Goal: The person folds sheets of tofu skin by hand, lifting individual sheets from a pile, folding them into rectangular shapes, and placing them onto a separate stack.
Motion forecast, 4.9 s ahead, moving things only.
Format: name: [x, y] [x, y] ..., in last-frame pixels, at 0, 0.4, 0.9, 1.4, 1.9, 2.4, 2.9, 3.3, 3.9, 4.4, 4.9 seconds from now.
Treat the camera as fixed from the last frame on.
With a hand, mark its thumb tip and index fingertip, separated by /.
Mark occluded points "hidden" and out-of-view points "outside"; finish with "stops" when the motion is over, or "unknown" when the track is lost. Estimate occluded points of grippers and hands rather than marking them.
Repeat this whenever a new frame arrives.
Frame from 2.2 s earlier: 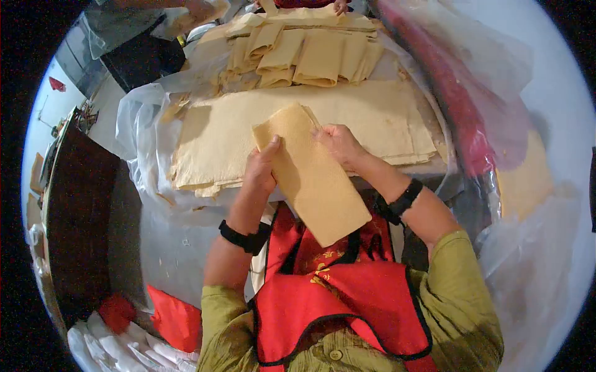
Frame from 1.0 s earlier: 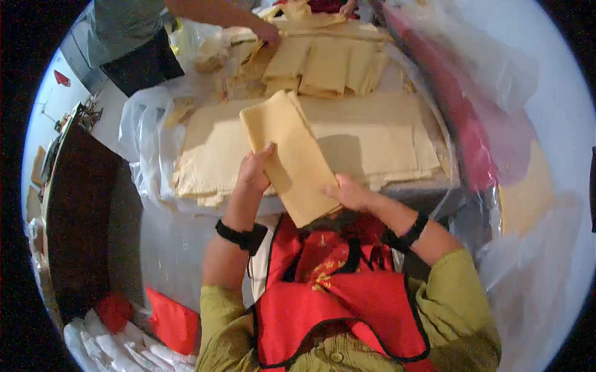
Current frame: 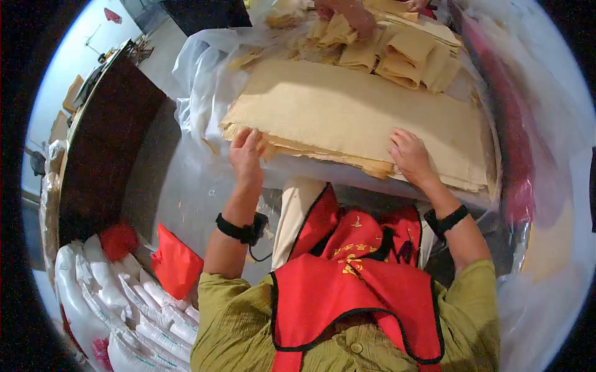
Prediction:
yellow tofu skin sheet: [349, 113] [367, 117] [369, 108] [366, 113] [387, 87] [378, 122] [359, 108] [363, 121] [361, 117] [354, 113] [343, 114]
left hand: [253, 129]/[252, 127] [281, 102]/[283, 107] [367, 150]/[374, 133] [322, 113]/[313, 106] [362, 88]/[362, 86] [340, 118]/[327, 91] [397, 142]/[390, 110] [373, 181]/[378, 150] [341, 176]/[333, 145] [342, 140]/[343, 137] [322, 121]/[308, 100]
right hand: [393, 150]/[394, 137] [393, 151]/[393, 138] [411, 158]/[411, 148] [392, 158]/[392, 145] [379, 142]/[385, 130] [414, 142]/[417, 130] [388, 134]/[385, 120] [404, 142]/[405, 128] [406, 138]/[410, 121] [367, 143]/[376, 117] [345, 142]/[358, 115]

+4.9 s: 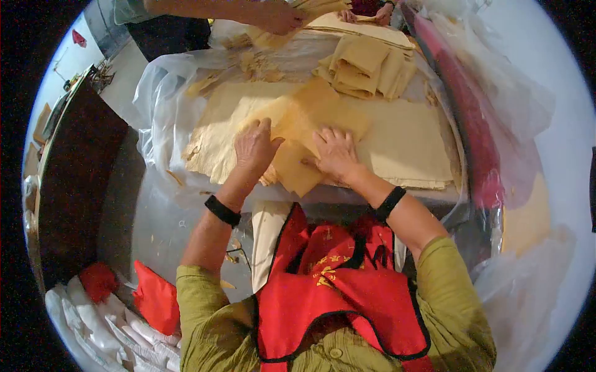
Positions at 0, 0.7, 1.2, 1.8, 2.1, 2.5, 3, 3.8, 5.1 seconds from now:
yellow tofu skin sheet: [303, 132] [317, 132] [340, 135] [332, 139] [335, 140] [333, 152] [343, 136] [354, 134] [404, 75]
left hand: [282, 143]/[267, 122] [304, 110]/[311, 110] [355, 163]/[354, 132] [334, 172]/[345, 149] [338, 173]/[345, 156] [325, 142]/[318, 131] [333, 128]/[333, 127] [313, 101]/[321, 108] [321, 180]/[336, 161]
right hand: [307, 160]/[317, 132] [315, 162]/[318, 133] [323, 165]/[321, 146] [333, 158]/[334, 136] [358, 141]/[367, 121] [351, 149]/[364, 126] [356, 141]/[353, 133] [375, 180]/[373, 169] [436, 183]/[439, 178]

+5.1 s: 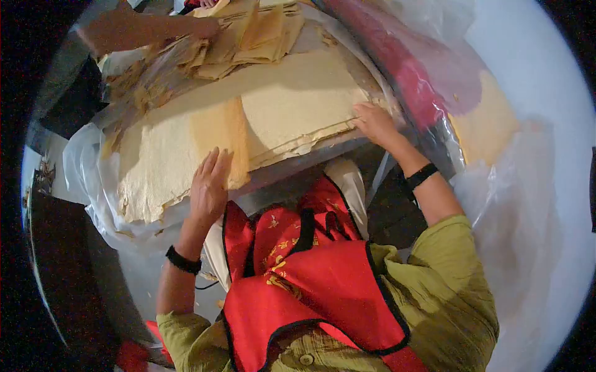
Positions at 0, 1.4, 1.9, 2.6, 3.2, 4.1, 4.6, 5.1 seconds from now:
yellow tofu skin sheet: [256, 126] [266, 105] [259, 103] [230, 111] [217, 116] [232, 120] [231, 122] [233, 125]
dark yellow tofu skin strip: [222, 138] [222, 138] [222, 138] [222, 138] [222, 138] [172, 155] [178, 148] [162, 162]
left hand: [222, 177]/[227, 152] [316, 85]/[315, 86] [308, 81]/[304, 82] [229, 148]/[233, 150] [234, 160]/[247, 167] [149, 166]/[162, 144] [161, 147]/[176, 141] [203, 182]/[192, 165]
right hand: [357, 121]/[359, 114] [335, 83]/[346, 48] [340, 90]/[345, 88] [368, 97]/[376, 89] [253, 109]/[257, 104] [277, 115]/[279, 107] [251, 119]/[254, 85] [242, 168]/[228, 147]

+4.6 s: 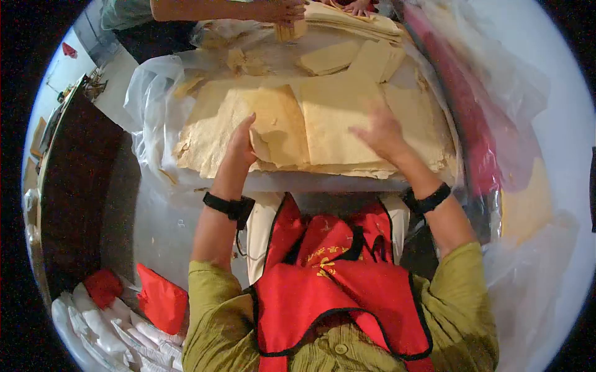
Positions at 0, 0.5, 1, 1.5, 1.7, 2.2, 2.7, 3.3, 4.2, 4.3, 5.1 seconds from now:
yellow tofu skin sheet: [331, 123] [334, 126] [358, 120] [349, 106] [332, 117] [328, 119] [330, 122] [345, 115] [347, 122] [343, 122] [341, 135]
dark yellow tofu skin strip: [277, 124] [273, 131] [288, 121] [330, 135] [315, 137] [315, 137] [315, 137] hidden hidden hidden hidden
left hand: [254, 114]/[268, 115] [286, 165]/[283, 145] [279, 156]/[285, 149] [325, 161]/[328, 150] [289, 172]/[287, 167] [256, 171]/[259, 168] [277, 145]/[275, 153] [328, 143]/[322, 118] [323, 130]/[310, 122] [316, 128]/[310, 123] [365, 158]/[359, 131]
right hand: [353, 129]/[366, 101] [325, 168]/[320, 144] [384, 113]/[384, 127] [353, 122]/[351, 118] [330, 131]/[329, 126] [335, 128]/[337, 131] [327, 140]/[327, 134] [330, 158]/[331, 137] [347, 150]/[350, 125] [342, 153]/[344, 126] [338, 146]/[335, 131]

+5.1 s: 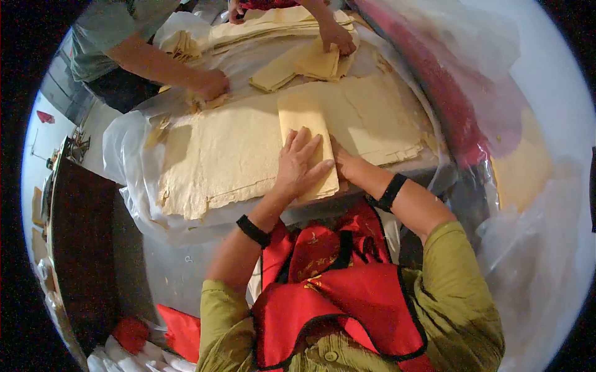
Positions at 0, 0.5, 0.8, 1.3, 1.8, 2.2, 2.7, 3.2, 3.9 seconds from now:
yellow tofu skin sheet: [307, 144] [311, 146] [311, 149] [301, 164] [326, 110] [330, 53] stops
yellow tofu skin sheet: hidden hidden hidden [267, 139] [267, 139] [267, 139] [267, 139] [267, 139] [225, 166]
dark yellow tofu skin strip: hidden hidden hidden hidden hidden hidden [364, 99] [309, 116] [305, 132]
left hand: [329, 165]/[317, 139] [324, 163]/[313, 142] [290, 140]/[276, 129] [275, 145]/[278, 143] [255, 120]/[268, 123] [241, 164]/[243, 158] [220, 198]/[225, 192] [210, 202]/[212, 198] [211, 176]/[207, 173]
right hand: [308, 156]/[302, 142] [324, 136]/[321, 119] [316, 141]/[315, 120] [318, 169]/[316, 164] [345, 134]/[340, 125] [360, 115]/[367, 102] [384, 116]/[383, 108] [337, 110]/[332, 101] [336, 127]/[334, 117]

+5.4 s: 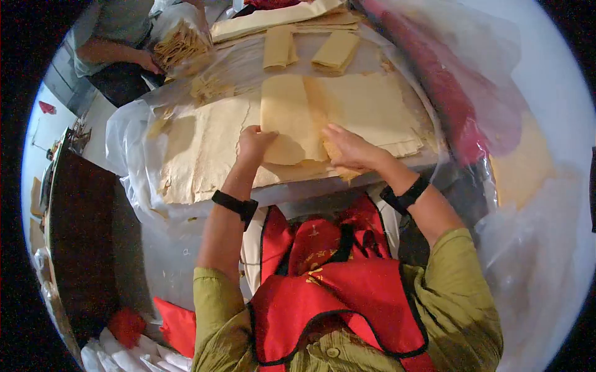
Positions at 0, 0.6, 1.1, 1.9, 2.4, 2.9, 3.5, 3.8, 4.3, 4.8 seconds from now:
yellow tofu skin sheet: [291, 121] [294, 115] [285, 103] [247, 139] [255, 134] [265, 121] [263, 134] [260, 138] [237, 146] [236, 149]
dark yellow tofu skin strip: [328, 128] [340, 121] [358, 101] [231, 148] [240, 136] [260, 135] [259, 140] [255, 152] hidden hidden
left hand: [275, 134]/[267, 133] [274, 127]/[275, 128] [248, 129]/[252, 126] [186, 159]/[198, 161] [214, 146]/[212, 156] [212, 143]/[214, 140] [191, 161]/[200, 159] [203, 168]/[204, 166] [206, 166]/[207, 165] [192, 159]/[203, 160]
right hand: [330, 165]/[326, 131] [362, 131]/[360, 119] [407, 109]/[405, 98] [276, 144]/[271, 141] [288, 139]/[284, 137] [282, 181]/[270, 175] [315, 155]/[314, 151] [303, 138]/[300, 127] [245, 139]/[244, 120] [316, 129]/[317, 112]

